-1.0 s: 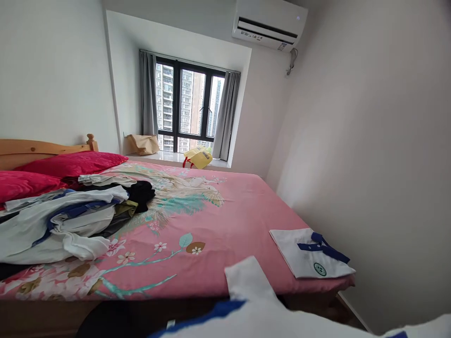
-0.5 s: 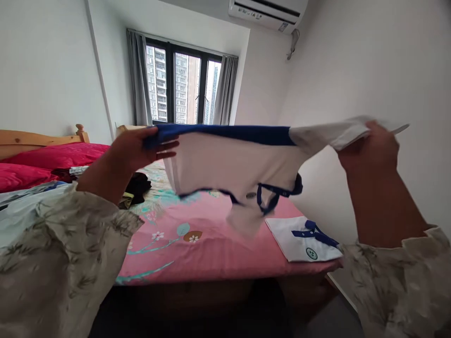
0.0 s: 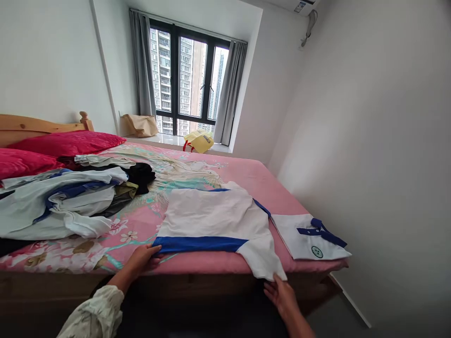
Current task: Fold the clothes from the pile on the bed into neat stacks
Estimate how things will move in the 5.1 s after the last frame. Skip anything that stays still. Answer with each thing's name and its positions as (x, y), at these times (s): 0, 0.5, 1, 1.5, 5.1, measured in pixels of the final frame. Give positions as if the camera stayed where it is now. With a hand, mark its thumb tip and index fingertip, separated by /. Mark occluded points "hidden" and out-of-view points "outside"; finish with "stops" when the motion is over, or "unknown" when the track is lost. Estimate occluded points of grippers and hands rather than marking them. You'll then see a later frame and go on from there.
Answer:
white polo shirt with blue collar and side panels: (215, 218) (215, 220) (215, 226) (214, 229) (211, 228)
right hand: (273, 266)/(275, 268) (280, 271)/(283, 269) (269, 275)/(272, 268) (264, 251)/(266, 249) (267, 215)/(266, 221)

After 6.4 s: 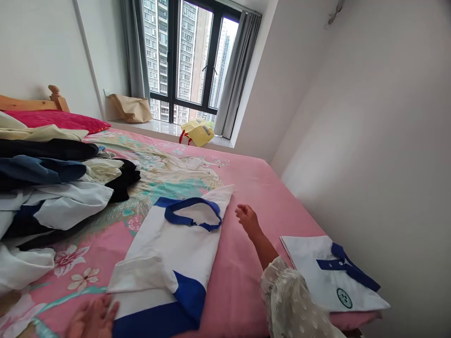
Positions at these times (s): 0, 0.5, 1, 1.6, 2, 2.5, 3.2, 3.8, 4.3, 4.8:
white polo shirt with blue collar and side panels: (175, 258) (175, 259) (191, 284) (205, 289) (199, 277) (195, 291) (194, 287) (196, 287) (199, 284) (197, 282)
left hand: (109, 295)/(102, 278) (193, 308)/(208, 292) unknown
right hand: (236, 209)/(236, 208) (218, 217)/(220, 221) (264, 273)/(266, 275) (232, 273)/(231, 265) (230, 273)/(228, 264) (229, 270)/(229, 264) stops

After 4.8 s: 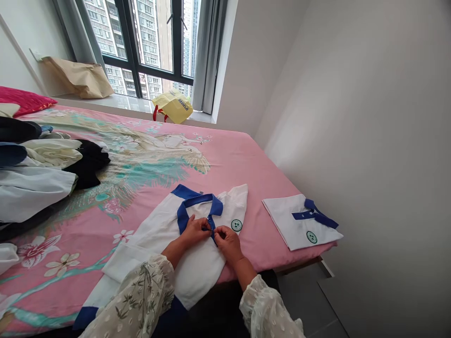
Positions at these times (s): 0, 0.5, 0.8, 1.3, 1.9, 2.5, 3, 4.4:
left hand: (210, 232)/(209, 231) (209, 233)/(208, 231) (209, 234)/(208, 231) (208, 233)/(207, 229) (207, 232)/(205, 228) (198, 231)/(201, 229) (200, 228)/(199, 221) (201, 228)/(198, 221)
right hand: (217, 233)/(214, 232) (216, 234)/(214, 235) (213, 236)/(214, 235) (214, 236)/(213, 236) (213, 237)/(213, 236) (214, 238)/(214, 238) (208, 227)/(210, 222) (207, 226)/(206, 229)

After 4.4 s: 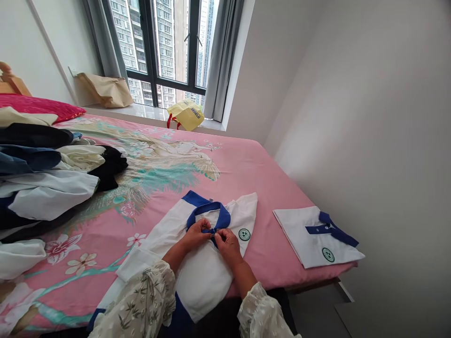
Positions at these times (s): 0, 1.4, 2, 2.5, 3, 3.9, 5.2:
left hand: (211, 235)/(208, 229) (211, 236)/(208, 228) (211, 236)/(207, 229) (211, 233)/(209, 230) (211, 234)/(214, 225) (196, 226)/(195, 222) (197, 221)/(193, 216)
right hand: (217, 234)/(215, 237) (216, 238)/(215, 238) (216, 235)/(216, 238) (221, 228)/(219, 231) (228, 258)/(225, 255) (229, 262)/(226, 256) (231, 261)/(228, 253)

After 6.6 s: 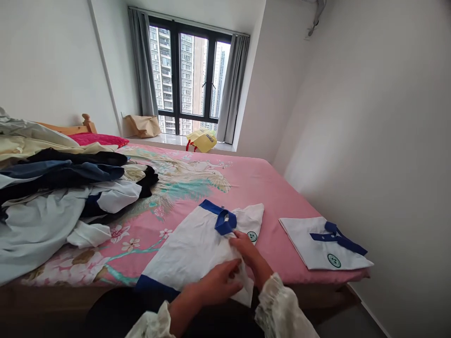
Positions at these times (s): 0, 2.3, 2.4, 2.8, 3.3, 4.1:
white polo shirt with blue collar and side panels: (201, 252) hidden hidden hidden (215, 221) (216, 221)

